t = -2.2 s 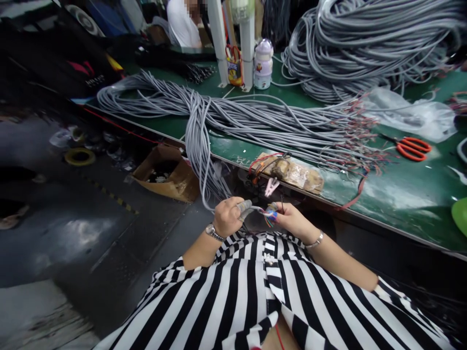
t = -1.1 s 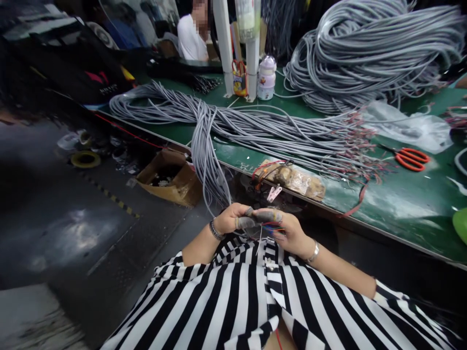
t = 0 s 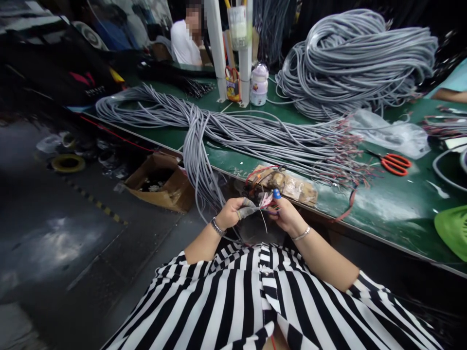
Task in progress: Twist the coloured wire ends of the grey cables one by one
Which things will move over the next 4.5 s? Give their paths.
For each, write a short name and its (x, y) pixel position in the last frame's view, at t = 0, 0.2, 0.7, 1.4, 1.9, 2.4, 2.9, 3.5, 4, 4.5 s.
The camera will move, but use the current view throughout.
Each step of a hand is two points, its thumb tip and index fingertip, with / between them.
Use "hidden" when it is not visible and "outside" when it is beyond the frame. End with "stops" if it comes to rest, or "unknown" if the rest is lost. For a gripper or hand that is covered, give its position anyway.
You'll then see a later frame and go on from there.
grey cable with coloured wire ends: (254, 209) (256, 211) (252, 222) (253, 220) (255, 224) (231, 239) hidden hidden hidden hidden
grey cable with coloured wire ends: hidden hidden hidden hidden hidden hidden hidden (244, 126) (292, 144) (255, 218)
left hand: (255, 210)/(255, 211) (258, 213)/(256, 214) (252, 226)/(252, 226) (254, 225)/(253, 222) (256, 227)/(254, 227) (225, 242)/(230, 235) (235, 149)/(239, 141) (250, 132)/(247, 132) (296, 149)/(289, 146) (249, 214)/(246, 209)
right hand: (274, 190)/(269, 204) (274, 189)/(268, 201) (279, 192)/(269, 205) (274, 190)/(266, 202) (275, 189)/(266, 200) (290, 201)/(283, 209) (301, 189)/(297, 193) (302, 190)/(296, 190) (303, 189)/(294, 186) unknown

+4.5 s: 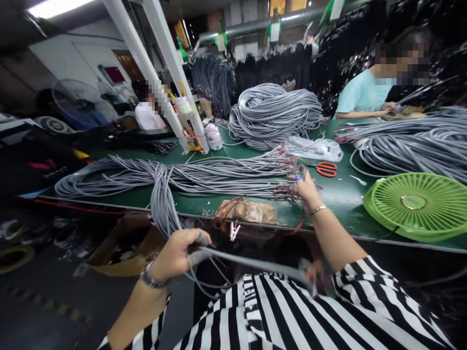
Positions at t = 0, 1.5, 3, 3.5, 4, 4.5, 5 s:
grey cable with coloured wire ends: (219, 255) (214, 262) (193, 262) (201, 261) (201, 259) (211, 255) (214, 255)
left hand: (211, 253)/(210, 248) (214, 268)/(218, 269) (198, 262)/(205, 277) (201, 267)/(210, 272) (203, 264)/(207, 263) (212, 258)/(209, 256) (212, 255)/(213, 258)

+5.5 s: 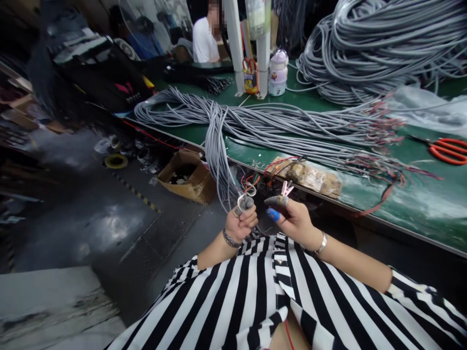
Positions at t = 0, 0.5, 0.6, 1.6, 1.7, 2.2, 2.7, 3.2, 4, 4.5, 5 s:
grey cable with coloured wire ends: (244, 199) (249, 207) (250, 207) (234, 204) (236, 204) (242, 206) (253, 214) (252, 213) (247, 205) (254, 203) (233, 200)
left hand: (250, 204)/(246, 210) (252, 206)/(252, 216) (251, 206)/(251, 215) (241, 210)/(235, 219) (244, 210)/(238, 219) (248, 208)/(245, 219) (250, 213)/(253, 213) (254, 205)/(253, 217) (251, 200)/(249, 199) (255, 206)/(252, 202) (237, 193)/(237, 206)
right hand: (270, 212)/(265, 205) (255, 203)/(260, 189) (256, 202)/(262, 189) (258, 213)/(256, 206) (253, 214)/(249, 207) (253, 207)/(247, 198) (264, 213)/(258, 209) (274, 205)/(277, 199) (254, 238)/(260, 241) (262, 211)/(267, 208) (250, 224)/(256, 230)

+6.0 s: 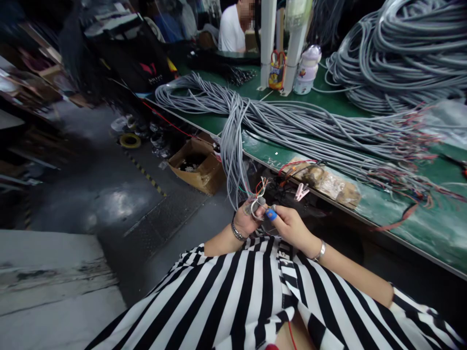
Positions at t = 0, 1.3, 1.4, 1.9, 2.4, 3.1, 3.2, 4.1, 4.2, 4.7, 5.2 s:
grey cable with coloured wire ends: (257, 202) (258, 204) (259, 204) (261, 204) (269, 203) (259, 197) (249, 192) (264, 208) (264, 208) (259, 209) (247, 199)
left hand: (256, 192)/(258, 209) (258, 195)/(260, 207) (259, 195)/(261, 207) (261, 203)/(263, 204) (270, 203)/(269, 203) (264, 195)/(260, 197) (257, 192)/(253, 193) (264, 208)/(263, 207) (264, 207)/(263, 207) (257, 203)/(258, 208) (249, 197)/(249, 208)
right hand: (267, 212)/(273, 224) (269, 212)/(276, 225) (269, 212)/(276, 225) (272, 213)/(277, 225) (283, 211)/(290, 224) (276, 235)/(285, 241) (278, 240)/(284, 244) (269, 209)/(274, 204) (268, 209)/(274, 204) (279, 208)/(277, 204) (274, 197)/(275, 203)

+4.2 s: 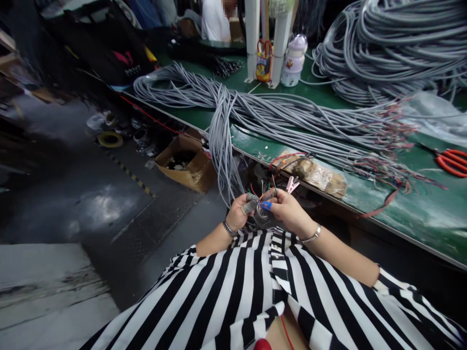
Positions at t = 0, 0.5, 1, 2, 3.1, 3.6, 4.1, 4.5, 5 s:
grey cable with coloured wire ends: (256, 203) (251, 204) (238, 195) (259, 220) (268, 192) (272, 203) (261, 201) (258, 205) (271, 226)
left hand: (256, 202)/(255, 202) (248, 199)/(250, 203) (241, 193)/(241, 204) (257, 217)/(260, 218) (266, 191)/(266, 191) (273, 208)/(270, 204) (259, 198)/(257, 201) (259, 203)/(260, 202) (270, 226)/(269, 226)
right hand: (260, 204)/(265, 198) (270, 203)/(268, 199) (266, 192)/(267, 197) (271, 215)/(271, 219) (303, 190)/(300, 199) (285, 196)/(284, 195) (279, 216)/(272, 210) (273, 211)/(261, 196) (279, 207)/(286, 215)

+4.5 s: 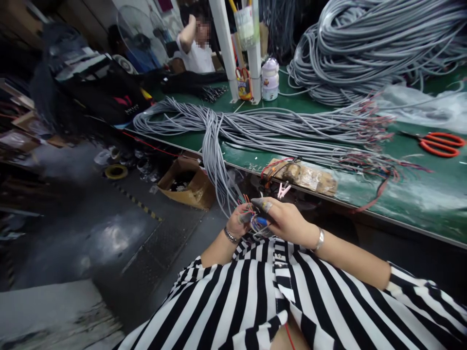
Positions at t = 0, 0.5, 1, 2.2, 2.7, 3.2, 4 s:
grey cable with coloured wire ends: (252, 215) (266, 234) (261, 196) (277, 201) (263, 225) (255, 215) (262, 215)
left hand: (252, 213)/(255, 212) (265, 233)/(266, 234) (259, 197)/(260, 195) (279, 207)/(277, 205) (261, 223)/(262, 223) (253, 214)/(256, 214) (260, 216)/(260, 216)
right hand: (267, 219)/(252, 205) (270, 214)/(281, 220) (293, 180)/(290, 197) (290, 177)/(284, 192) (295, 189)/(289, 207) (273, 215)/(267, 204) (268, 215)/(273, 216)

